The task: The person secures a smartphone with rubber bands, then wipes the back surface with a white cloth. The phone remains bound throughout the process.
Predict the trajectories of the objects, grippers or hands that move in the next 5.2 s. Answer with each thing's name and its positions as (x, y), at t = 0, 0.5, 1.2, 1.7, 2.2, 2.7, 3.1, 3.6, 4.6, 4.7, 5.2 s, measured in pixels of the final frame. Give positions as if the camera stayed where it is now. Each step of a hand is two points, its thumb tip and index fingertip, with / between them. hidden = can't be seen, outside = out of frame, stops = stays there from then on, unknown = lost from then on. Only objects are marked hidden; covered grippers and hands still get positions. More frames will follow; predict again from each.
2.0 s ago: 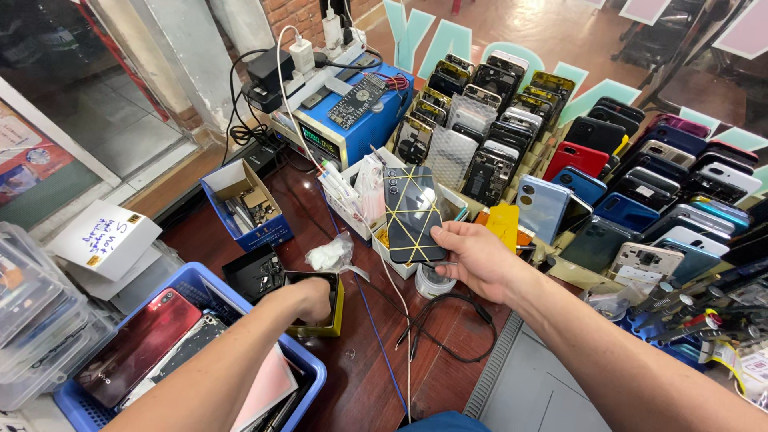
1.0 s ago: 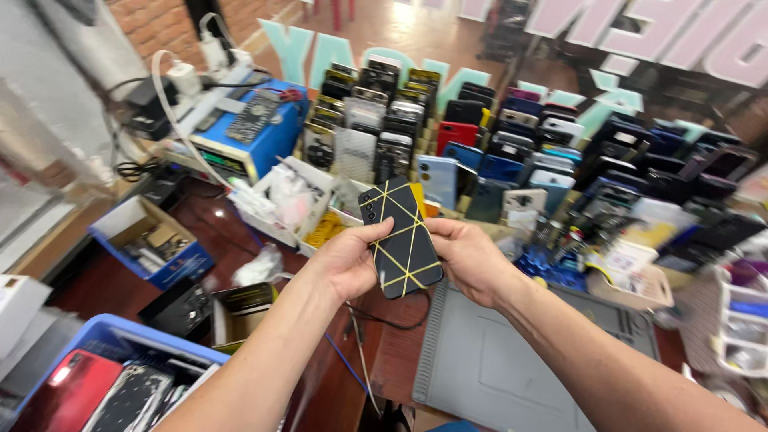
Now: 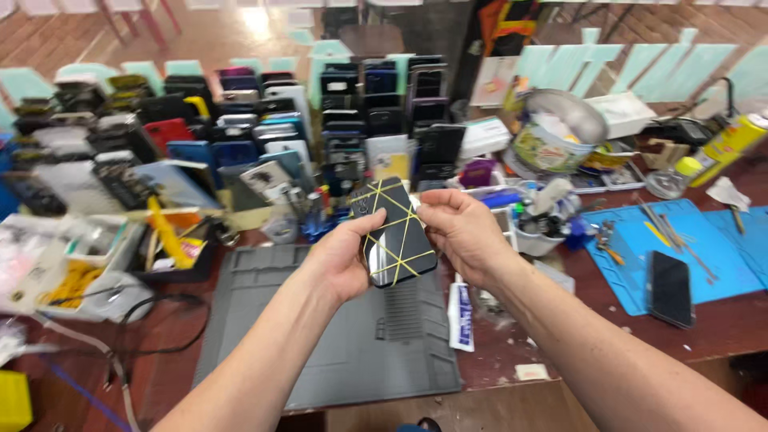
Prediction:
black smartphone bound with yellow rubber bands: (392, 232) (492, 213) (618, 205) (679, 192) (681, 166) (694, 135) (708, 131) (714, 137) (739, 142) (733, 141) (733, 134)
small white cloth: (415, 202) (528, 205) (648, 208) (707, 197) (701, 164) (691, 119) (678, 119) (699, 119) (757, 117) (760, 119) outside
left hand: (378, 212)/(395, 217) (457, 173)/(503, 187) (595, 164)/(637, 187) (656, 156)/(695, 174) (659, 135)/(696, 152) (678, 105)/(711, 120) (685, 105)/(723, 114) (690, 111)/(729, 117) (717, 107)/(757, 118) (714, 104)/(752, 115) (713, 102)/(746, 111)
right hand: (421, 210)/(421, 200) (537, 202)/(530, 195) (659, 204)/(650, 197) (714, 190)/(700, 189) (710, 160)/(699, 159) (697, 119)/(692, 114) (682, 120)/(679, 120) (671, 123)/(670, 121) (757, 118)/(754, 115) (764, 117)/(760, 114) outside

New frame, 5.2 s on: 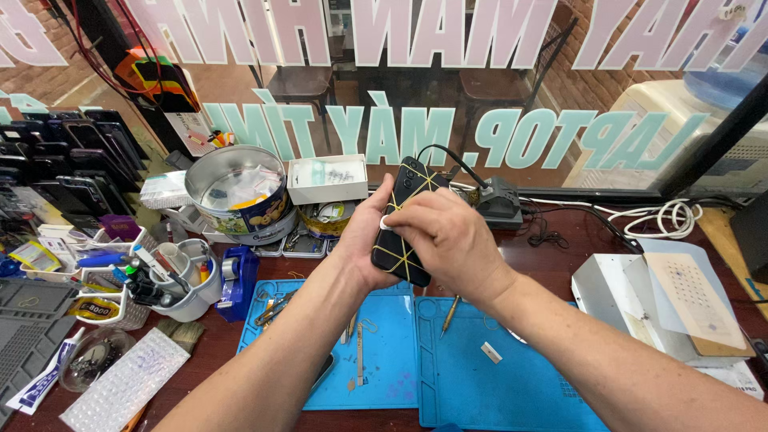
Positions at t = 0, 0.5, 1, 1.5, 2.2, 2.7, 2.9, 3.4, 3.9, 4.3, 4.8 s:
black smartphone bound with yellow rubber bands: (408, 224) (401, 252) (401, 299) (427, 292) (590, 242) (629, 253) (656, 276) (671, 287) (666, 289) (654, 288) (656, 284)
small white cloth: (386, 222) (405, 218) (409, 273) (458, 256) (590, 287) (680, 308) (728, 242) (693, 238) (679, 235) (673, 249) (686, 248)
translucent perforated mat: (692, 292) (692, 292) (692, 292) (692, 292) (720, 294) outside stops
left hand: (385, 175)/(419, 194) (396, 208)/(423, 229) (416, 257)/(426, 286) (437, 266)/(449, 292) (579, 191)/(635, 230) (640, 225)/(654, 249) (671, 272)/(672, 264) (680, 275)/(682, 267) (666, 266)/(668, 260) stops
right hand: (391, 239)/(384, 232) (403, 225)/(398, 217) (418, 265)/(407, 258) (453, 258)/(450, 249) (661, 294)/(659, 286) (691, 306)/(690, 297) (746, 238)/(734, 230) (702, 235)/(693, 230) (677, 244)/(674, 242) (673, 244)/(662, 252) (691, 234)/(669, 251)

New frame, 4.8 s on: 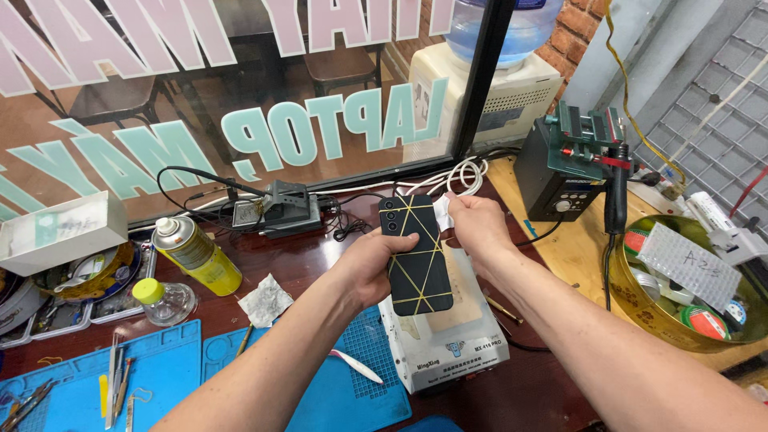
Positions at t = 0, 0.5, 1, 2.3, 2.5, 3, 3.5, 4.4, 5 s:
black smartphone bound with yellow rubber bands: (415, 256) (419, 261) (404, 246) (393, 228) (391, 228) (379, 232) (372, 231) (376, 236) (378, 247)
small white cloth: (443, 211) (428, 192) (431, 203) (419, 211) (420, 213) (426, 227) (419, 242) (404, 215) (378, 233)
left hand: (415, 237)/(424, 228) (425, 244)/(433, 235) (397, 218)/(411, 219) (375, 201)/(385, 199) (373, 201)/(386, 197) (361, 203)/(377, 201) (356, 205)/(372, 203) (361, 210)/(377, 207) (362, 207)/(386, 217)
right hand: (442, 197)/(432, 216) (437, 183)/(431, 200) (432, 193)/(426, 191) (417, 205)/(408, 225) (421, 207)/(412, 230) (423, 216)/(422, 244) (419, 228)/(420, 254) (410, 216)/(411, 212) (390, 236)/(387, 233)

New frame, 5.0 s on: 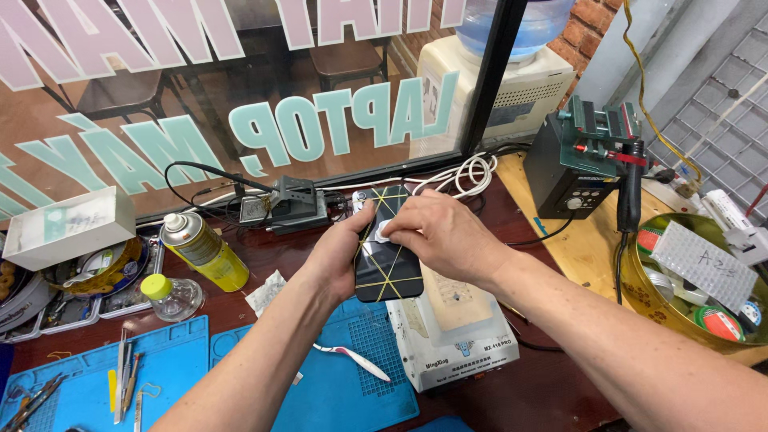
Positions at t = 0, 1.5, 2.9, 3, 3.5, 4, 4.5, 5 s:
black smartphone bound with yellow rubber bands: (385, 244) (397, 252) (401, 265) (406, 266) (404, 267) (396, 266) (396, 262) (389, 239)
small white cloth: (385, 230) (381, 204) (397, 202) (400, 190) (404, 199) (407, 201) (421, 205) (430, 212)
left hand: (369, 204)/(394, 214) (370, 196)/(412, 216) (384, 201)/(424, 227) (389, 202)/(433, 229) (392, 201)/(435, 228) (387, 201)/(430, 228) (396, 224)/(407, 228) (377, 206)/(390, 205)
right hand: (398, 233)/(395, 230) (389, 211)/(389, 205) (401, 210)/(401, 205) (406, 196)/(406, 191) (407, 196)/(401, 193) (415, 205)/(405, 199) (424, 204)/(423, 208) (441, 198)/(433, 202)

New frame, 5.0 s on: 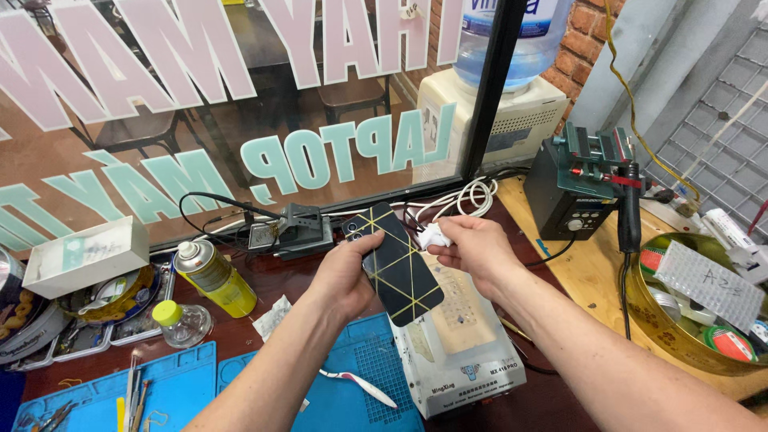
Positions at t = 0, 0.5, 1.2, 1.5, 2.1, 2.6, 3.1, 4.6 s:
black smartphone bound with yellow rubber bands: (392, 264) (400, 261) (378, 247) (403, 246) (412, 278) (408, 282) (410, 289) (403, 290)
small white cloth: (432, 236) (428, 236) (424, 254) (445, 225) (445, 210) (411, 220) (416, 221) (427, 230)
left hand: (380, 232)/(392, 231) (382, 231)/(391, 227) (356, 220)/(365, 214) (365, 232)/(376, 231) (419, 270)/(423, 258) (415, 263)/(422, 249) (411, 251)/(423, 258) (402, 248)/(412, 249)
right hand: (442, 223)/(435, 227) (424, 230)/(421, 236) (420, 251)/(425, 255) (442, 227)/(446, 228) (447, 202)/(446, 203) (420, 237)/(423, 231) (421, 221)/(417, 219) (430, 226)/(423, 239)

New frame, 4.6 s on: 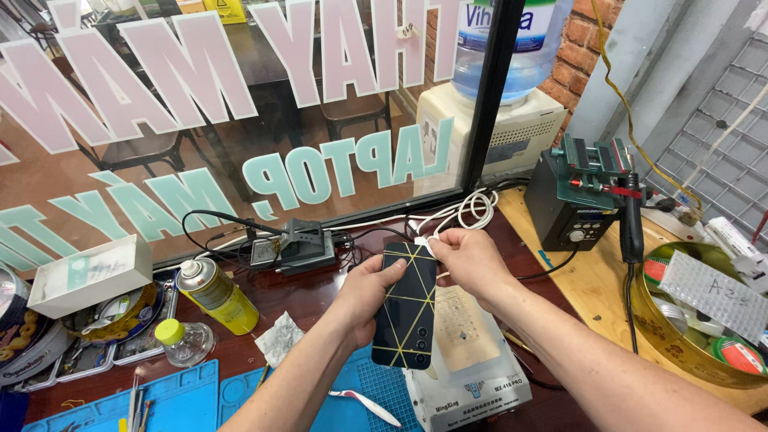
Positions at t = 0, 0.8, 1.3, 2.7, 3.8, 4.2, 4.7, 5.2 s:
black smartphone bound with yellow rubber bands: (404, 305) (400, 304) (402, 309) (431, 292) (417, 295) (418, 297) (414, 302) (399, 300)
small white cloth: (427, 244) (421, 245) (428, 254) (419, 259) (412, 276) (419, 270) (409, 272) (378, 279)
left hand: (403, 262)/(413, 263) (399, 261)/(407, 265) (403, 265)/(411, 269) (407, 264)/(412, 272) (402, 276)/(403, 279) (401, 275)/(404, 281) (391, 281)/(394, 288) (392, 284)/(394, 282)
right hand: (430, 240)/(424, 252) (431, 239)/(422, 253) (430, 243)/(426, 248) (418, 250)/(412, 246) (411, 267)/(409, 264) (417, 260)/(414, 259) (406, 259)/(402, 259) (379, 269)/(377, 265)

